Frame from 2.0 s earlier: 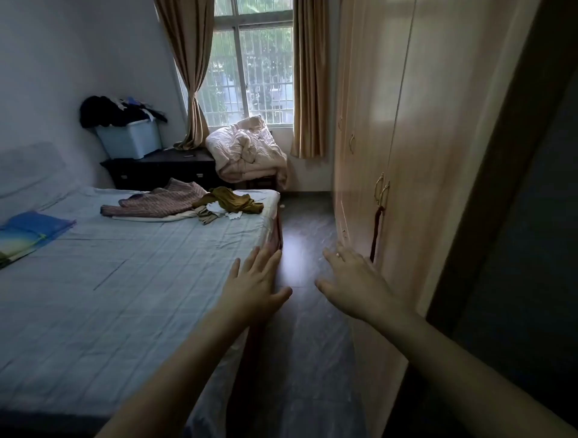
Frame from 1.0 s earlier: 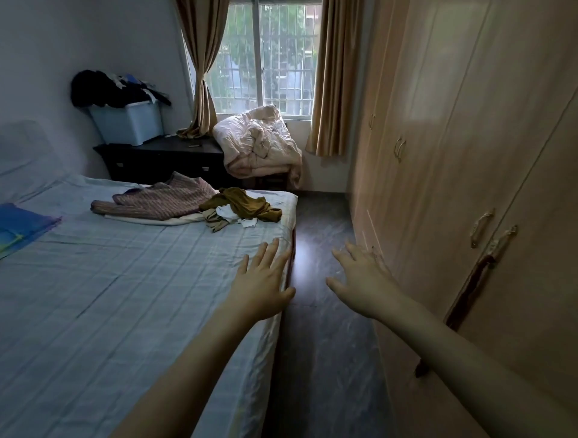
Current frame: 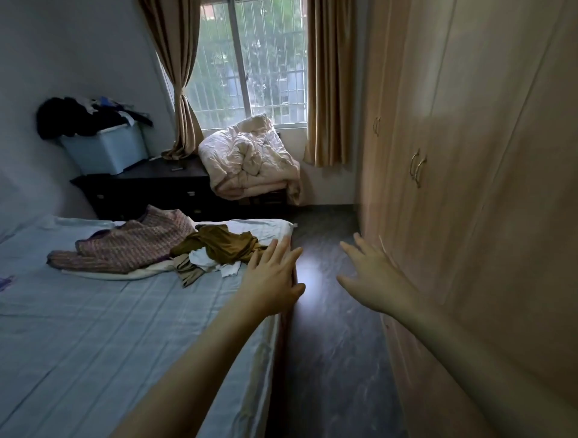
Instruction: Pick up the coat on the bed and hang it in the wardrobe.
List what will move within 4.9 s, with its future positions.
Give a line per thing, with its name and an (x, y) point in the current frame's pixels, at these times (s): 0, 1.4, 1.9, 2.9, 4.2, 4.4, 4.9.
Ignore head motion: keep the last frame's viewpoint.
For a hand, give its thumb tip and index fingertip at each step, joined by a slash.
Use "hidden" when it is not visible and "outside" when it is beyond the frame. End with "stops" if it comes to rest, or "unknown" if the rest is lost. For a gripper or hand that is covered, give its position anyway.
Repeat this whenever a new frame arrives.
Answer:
left hand: (304, 281)/(301, 242) (314, 169)/(310, 157) (317, 151)/(311, 141) (309, 134)/(306, 128) (283, 120)/(277, 115) (269, 119)/(263, 115) (240, 131)/(231, 127)
right hand: (338, 273)/(342, 237) (330, 165)/(337, 151) (332, 149)/(335, 136) (317, 130)/(317, 123) (286, 118)/(283, 114) (273, 119)/(269, 114) (243, 128)/(236, 125)

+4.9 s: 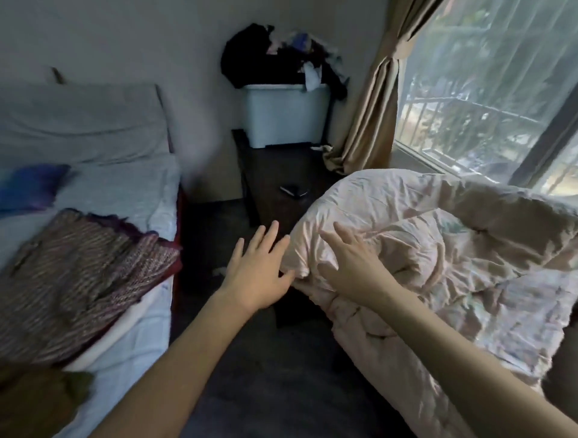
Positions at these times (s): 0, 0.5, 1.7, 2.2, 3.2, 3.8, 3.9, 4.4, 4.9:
purple tweed coat on a hanger: (77, 284) (77, 284) (77, 284) (77, 284) (77, 284) (36, 309) (35, 309) (41, 297) (30, 264)
left hand: (295, 265)/(288, 227) (249, 211)/(238, 185) (64, 218)/(37, 207) (9, 253)/outside (50, 328)/(37, 346) (63, 337)/(41, 354) (60, 336)/(38, 353) (49, 327)/(20, 347) (26, 308)/(23, 320)
right hand: (320, 262)/(321, 229) (268, 208)/(263, 184) (84, 207)/(69, 197) (19, 232)/outside (6, 336)/outside (10, 350)/outside (6, 350)/outside (5, 333)/outside (24, 301)/(9, 308)

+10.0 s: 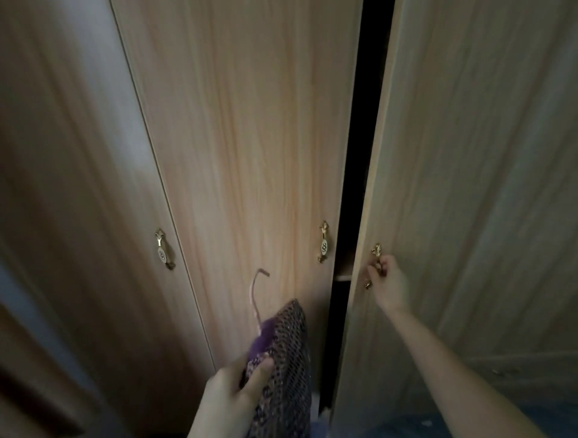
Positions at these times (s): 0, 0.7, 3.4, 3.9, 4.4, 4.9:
right wooden wardrobe door: (541, 143) outside outside stops
left wooden wardrobe door: (253, 181) (253, 181) hidden hidden hidden outside

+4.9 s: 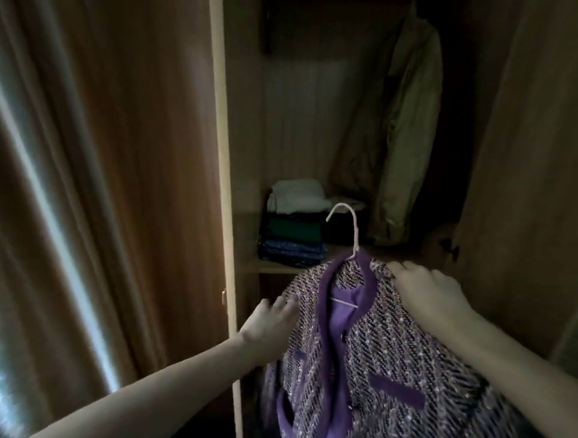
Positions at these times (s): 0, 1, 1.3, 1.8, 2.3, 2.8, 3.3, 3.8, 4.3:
purple tweed coat on a hanger: (370, 361) (419, 144) (400, 126) (386, 85) (412, 84) (444, 96) (416, 111) (424, 113) (424, 113)
left hand: (284, 330)/(294, 301) (380, 111)/(384, 99) (366, 77)/(370, 67) (361, 26)/(357, 22) (419, 49)/(404, 40) (449, 59)/(435, 50) (413, 121)/(419, 97) (424, 159)/(425, 139) (468, 185)/(465, 156)
right hand: (398, 276)/(388, 265) (440, 99)/(448, 97) (422, 65)/(426, 66) (400, 12)/(401, 13) (426, 21)/(426, 21) (455, 28)/(455, 19) (434, 76)/(447, 59) (437, 172)/(447, 164) (481, 197)/(494, 175)

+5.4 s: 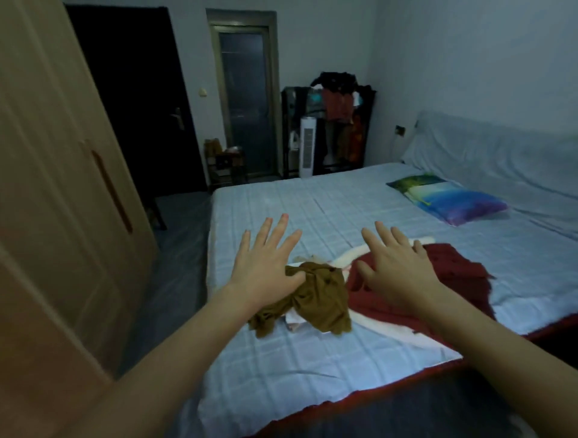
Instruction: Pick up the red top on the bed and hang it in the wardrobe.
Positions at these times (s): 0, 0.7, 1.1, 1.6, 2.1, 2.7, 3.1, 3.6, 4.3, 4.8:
red top on a hanger: (433, 287) (433, 287) (433, 287) (433, 287) (433, 287) (407, 285) (410, 269) (436, 254) (471, 255) (472, 192)
left hand: (307, 268)/(300, 224) (381, 264)/(380, 238) (371, 242)/(367, 225) (367, 268)/(359, 262) (360, 297)/(351, 300) (370, 288)/(363, 289) (373, 260)/(369, 258) (417, 257)/(412, 253) (404, 222)/(398, 210) (426, 146)/(421, 145)
right hand: (357, 259)/(364, 225) (420, 259)/(421, 237) (403, 232)/(400, 217) (385, 248)/(380, 238) (384, 268)/(375, 260) (380, 266)/(376, 262) (387, 259)/(389, 263) (393, 252)/(396, 250) (471, 213)/(461, 208) (500, 147)/(494, 139)

